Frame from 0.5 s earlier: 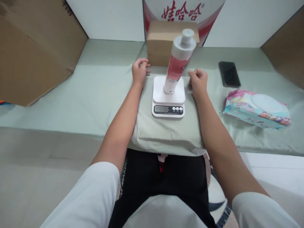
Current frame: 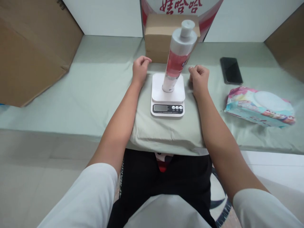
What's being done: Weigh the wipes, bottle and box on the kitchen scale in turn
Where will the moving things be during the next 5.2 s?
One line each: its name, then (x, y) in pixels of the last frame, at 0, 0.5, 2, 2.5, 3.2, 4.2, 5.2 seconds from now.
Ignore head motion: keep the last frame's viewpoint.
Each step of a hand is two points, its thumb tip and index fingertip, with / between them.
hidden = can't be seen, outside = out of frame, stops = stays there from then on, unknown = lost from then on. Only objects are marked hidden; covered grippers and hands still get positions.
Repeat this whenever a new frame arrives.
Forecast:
white bottle with pink label: (177, 61) (175, 63) (230, 51) stops
colorful pack of wet wipes: (260, 107) (260, 107) (260, 107) (263, 106) (171, 78) (170, 82) (180, 82)
right hand: (190, 62)/(193, 76) (181, 70)/(173, 62) (281, 116)/outside (258, 115)/(282, 95) (177, 89)/(189, 63) (211, 65)/(206, 77) (186, 100)/(200, 64)

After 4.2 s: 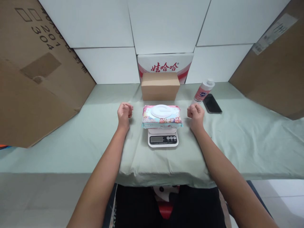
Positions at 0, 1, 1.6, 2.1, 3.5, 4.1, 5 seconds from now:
white bottle with pink label: (201, 94) (201, 94) (201, 94) (201, 94) (168, 108) (166, 108) (202, 96)
colorful pack of wet wipes: (162, 116) (169, 117) (238, 132) stops
left hand: (129, 105)/(130, 108) (163, 132)/(156, 102) (227, 145)/(221, 114) (207, 201)/(207, 198) (196, 219)/(192, 205) (197, 220)/(193, 205) (199, 221)/(195, 205)
right hand: (190, 105)/(190, 111) (177, 132)/(182, 105) (245, 144)/(254, 127) (194, 100)/(204, 93) (190, 102)/(197, 112) (163, 118)/(165, 113) (192, 107)/(200, 102)

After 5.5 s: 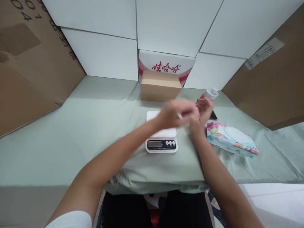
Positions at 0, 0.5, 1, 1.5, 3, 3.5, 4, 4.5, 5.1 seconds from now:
small brown cardboard box: (161, 86) (163, 85) (167, 109) (168, 112) stops
left hand: (191, 116)/(188, 119) (145, 91)/(147, 81) (137, 135)/(136, 112) (133, 134)/(130, 111) (132, 105)/(135, 94) (122, 102)/(126, 99) (128, 103)/(124, 110) (130, 101)/(124, 110) (135, 100)/(128, 113)
right hand: (196, 107)/(204, 98) (171, 96)/(182, 83) (180, 133)/(201, 114) (195, 132)/(210, 114) (206, 115)/(196, 103) (196, 111)/(195, 121) (188, 112)/(190, 120) (187, 113)/(190, 119) (201, 112)/(194, 118)

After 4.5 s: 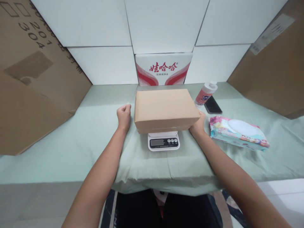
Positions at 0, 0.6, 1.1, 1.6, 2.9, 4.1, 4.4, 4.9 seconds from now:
white bottle with pink label: (203, 96) (203, 96) (203, 96) (203, 96) (182, 101) (168, 107) stops
small brown cardboard box: (166, 111) (166, 111) (163, 98) (161, 85) (158, 91) stops
right hand: (187, 110)/(190, 116) (199, 107)/(194, 115) unknown

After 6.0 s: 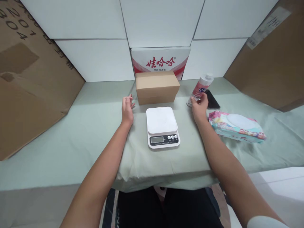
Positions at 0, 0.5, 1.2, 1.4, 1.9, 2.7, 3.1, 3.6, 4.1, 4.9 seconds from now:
small brown cardboard box: (157, 87) (157, 87) (160, 91) (160, 92) (163, 101) (166, 106) (166, 106) (166, 107) (166, 107) (166, 98)
left hand: (127, 95)/(132, 100) (130, 96)/(136, 95) (131, 98)/(137, 93) (128, 99)/(134, 94) (119, 100)/(127, 105) (131, 107)/(129, 117) (132, 107)/(129, 119) (125, 98)/(124, 113) (135, 103)/(130, 116) (133, 102)/(136, 108)
right hand: (191, 97)/(196, 94) (175, 101)/(180, 88) (172, 103)/(186, 84) (175, 104)/(187, 84) (185, 116)/(197, 102) (186, 123)/(198, 110) (187, 123)/(198, 109) (196, 118)/(198, 103) (194, 120)/(198, 105) (190, 116)/(196, 97)

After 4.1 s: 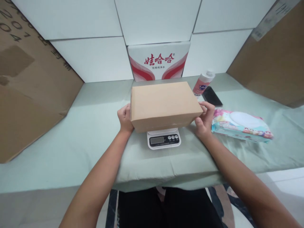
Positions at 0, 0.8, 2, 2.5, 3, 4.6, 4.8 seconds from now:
white bottle with pink label: (201, 85) (201, 85) (201, 85) (201, 85) (201, 85) (200, 87) (191, 83)
small brown cardboard box: (165, 106) (165, 96) (155, 86) (155, 83) (153, 81) stops
left hand: (133, 103)/(128, 116) (130, 102)/(134, 108) (129, 95)/(137, 91) (134, 97)/(139, 93) (134, 96)/(141, 96) (132, 94)/(143, 101) (132, 94)/(143, 101)
right hand: (194, 119)/(199, 104) (190, 115)/(196, 95) unknown

